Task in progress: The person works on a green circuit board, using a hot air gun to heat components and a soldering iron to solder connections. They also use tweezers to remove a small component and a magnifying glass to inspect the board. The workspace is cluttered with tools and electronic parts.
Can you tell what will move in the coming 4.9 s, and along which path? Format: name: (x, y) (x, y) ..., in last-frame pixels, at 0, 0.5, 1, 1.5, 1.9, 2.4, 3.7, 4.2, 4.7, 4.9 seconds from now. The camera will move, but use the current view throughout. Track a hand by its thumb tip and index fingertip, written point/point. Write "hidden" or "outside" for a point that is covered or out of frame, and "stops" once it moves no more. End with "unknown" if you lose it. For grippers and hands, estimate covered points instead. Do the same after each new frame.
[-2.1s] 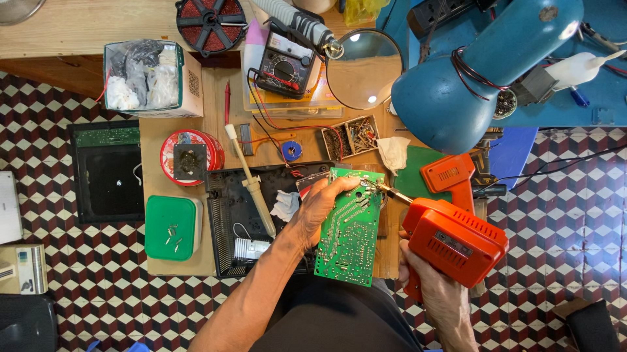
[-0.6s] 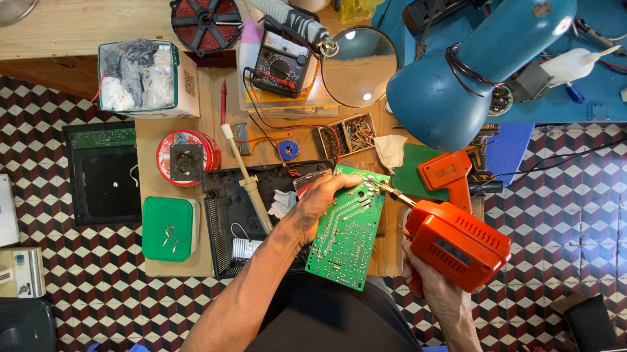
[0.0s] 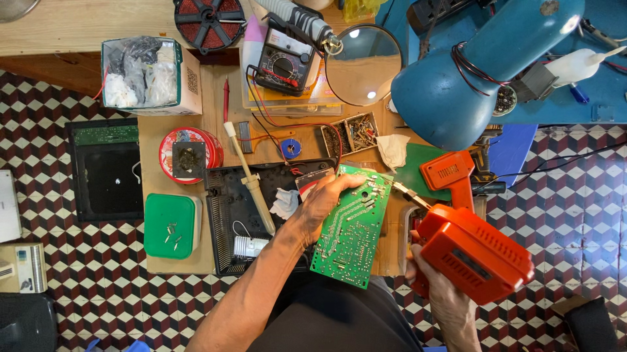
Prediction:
green circuit board: (352, 228) (351, 221) (348, 223) (348, 223) (349, 222) (350, 221) (353, 213) (373, 183) (367, 183) (367, 183)
orange soldering gun: (468, 254) (464, 253) (457, 248) (456, 249) (460, 250) (459, 248) (450, 245) (484, 266) (498, 280) (495, 278)
left hand: (359, 177)/(367, 192) (355, 177)/(349, 189) (351, 176)/(350, 183) (352, 177)/(353, 185) (353, 175)/(350, 185) (353, 175)/(347, 184) (348, 170)/(358, 167) (346, 169)/(347, 165) (298, 180)/(286, 171) (245, 174)/(220, 171)
right hand: (415, 261)/(408, 252) (419, 257)/(413, 253) (413, 249)/(409, 254) (412, 250)/(408, 254) (415, 251)/(411, 250) (415, 250)/(411, 249) (410, 250)/(409, 252) (431, 273)/(428, 253) (459, 266)/(487, 255) (459, 267)/(470, 261)

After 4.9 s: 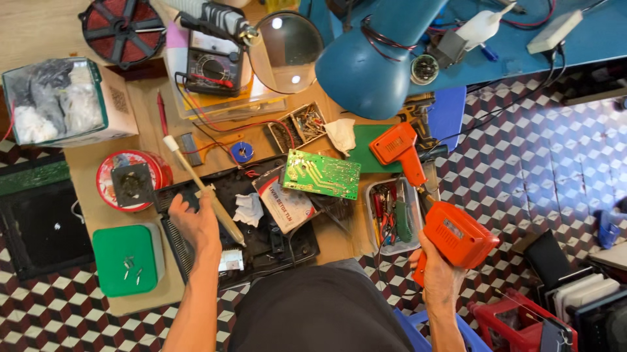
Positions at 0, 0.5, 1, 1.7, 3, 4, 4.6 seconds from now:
orange soldering gun: (456, 238) (503, 174) (490, 116) (494, 123) (456, 267) (499, 247) (420, 252)
beige desoldering pump with white cap: (206, 194) (213, 203) (221, 213) (306, 209) (330, 295) (324, 281) (286, 231)
left hand: (208, 194)/(182, 196) (226, 206)/(217, 210) (233, 211)/(219, 204) (314, 214)/(298, 206) (353, 302)/(350, 293) (339, 290)/(331, 281) (309, 225)/(308, 233)
right hand: (424, 236)/(432, 228) (465, 172)/(458, 176) (456, 118)/(451, 121) (462, 126)/(459, 126) (408, 262)/(407, 245) (448, 228)/(451, 214) (383, 255)/(384, 240)

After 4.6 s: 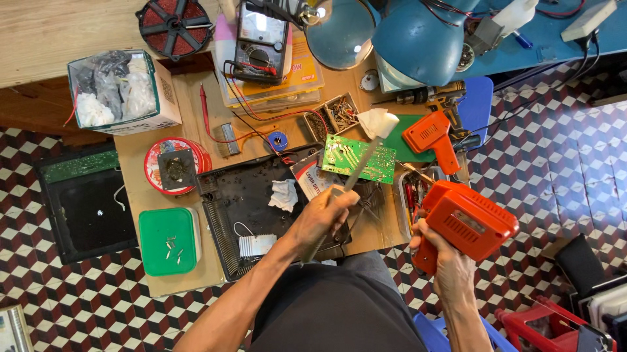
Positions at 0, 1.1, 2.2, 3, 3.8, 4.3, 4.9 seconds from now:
green circuit board: (359, 159) (359, 159) (359, 159) (359, 159) (359, 159) (359, 159) (371, 162)
orange soldering gun: (464, 221) (427, 186) (411, 171) (396, 168) (395, 169) (436, 164) (448, 170)
beige desoldering pump with white cap: (339, 196) (281, 149) (258, 130) (267, 123) (252, 127) (255, 123) (314, 161)
left hand: (353, 196)/(348, 207) (268, 131)/(287, 135) (273, 106)/(264, 114) (279, 104)/(272, 111) (263, 107)/(259, 115) (275, 110)/(271, 115) (333, 155)/(331, 147)
right hand: (426, 226)/(425, 212) (396, 199)/(394, 191) (384, 183)/(382, 184) (371, 180)/(368, 181) (368, 180)/(368, 178) (405, 168)/(411, 160) (416, 167)/(424, 156)

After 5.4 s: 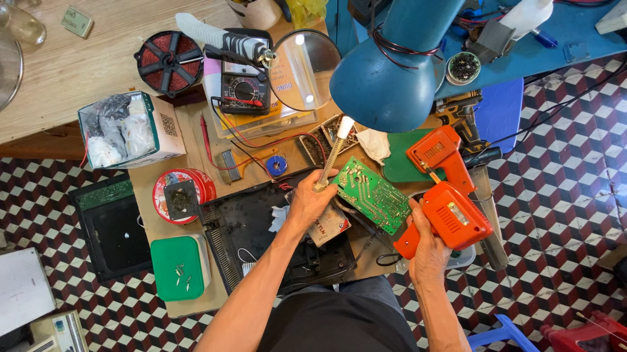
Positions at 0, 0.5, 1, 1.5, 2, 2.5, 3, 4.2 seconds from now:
orange soldering gun: (451, 216) (463, 221) (454, 210) (486, 244) (434, 219) (433, 216) (426, 208) (419, 207)
beige desoldering pump with white cap: (320, 186) (325, 190) (317, 191) (322, 192) (258, 207) (262, 196) (270, 195) (282, 195)
left hand: (335, 188)/(336, 173) (344, 188)/(333, 169) (338, 186)/(329, 187) (345, 190)/(333, 192) (269, 187)/(270, 190) (269, 171)/(274, 172) (268, 178)/(284, 179) (295, 172)/(295, 180)
right hand: (416, 212)/(424, 202) (431, 215)/(436, 204) (420, 207)/(425, 197) (444, 239)/(445, 225) (402, 235)/(403, 233) (401, 230)/(401, 228) (395, 223)/(395, 222) (390, 222)/(392, 224)

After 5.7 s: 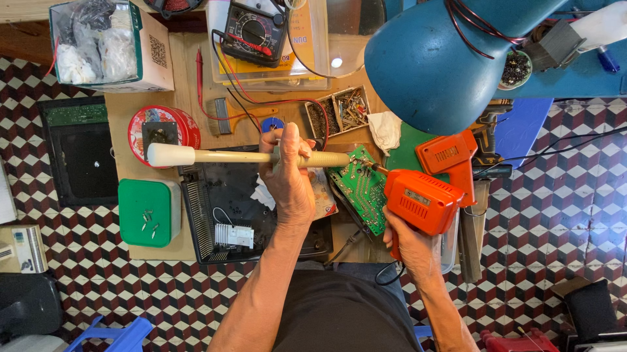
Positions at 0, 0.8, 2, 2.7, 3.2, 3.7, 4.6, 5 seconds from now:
orange soldering gun: (421, 202) (420, 200) (419, 197) (420, 195) (420, 194) (451, 215) (440, 242) (440, 241)
beige desoldering pump with white cap: (273, 157) (270, 157) (269, 160) (277, 166) (279, 164) (263, 167) (243, 158) (257, 163)
left hand: (291, 133)/(290, 143) (286, 132)/(283, 141) (281, 134)/(282, 141) (294, 138)/(293, 150) (299, 138)/(295, 150) (278, 139)/(281, 149) (250, 158)/(224, 140) (337, 162)/(329, 149)
right hand: (387, 211)/(387, 213) (386, 210)/(387, 211) (386, 209)/(386, 211) (386, 208)/(386, 210) (387, 208)/(385, 208) (412, 217)/(411, 209) (432, 257)/(460, 258) (421, 246)/(460, 236)

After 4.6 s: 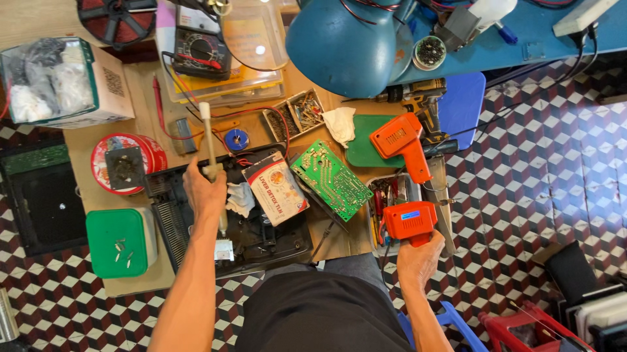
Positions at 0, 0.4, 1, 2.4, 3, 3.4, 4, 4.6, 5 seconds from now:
green circuit board: (332, 181) (332, 181) (331, 182) (328, 177) (327, 175) (327, 176) (330, 169) (300, 205) (303, 209)
beige desoldering pump with white cap: (214, 171) (228, 175) stops
left hand: (220, 169)/(193, 156) (299, 157)/(291, 148) (291, 145)/(310, 151) (312, 141)/(326, 136) (313, 143)/(325, 136) (313, 141)/(324, 137) (289, 155)/(304, 150) (300, 187)/(307, 164) (313, 232)/(295, 170)
right hand: (405, 237)/(430, 232) (389, 224)/(421, 208) (323, 212)/(351, 158) (314, 204)/(341, 147) (315, 201)/(340, 147) (315, 200)/(341, 145) (313, 192)/(353, 142) (308, 226)/(303, 195) (314, 196)/(304, 195)

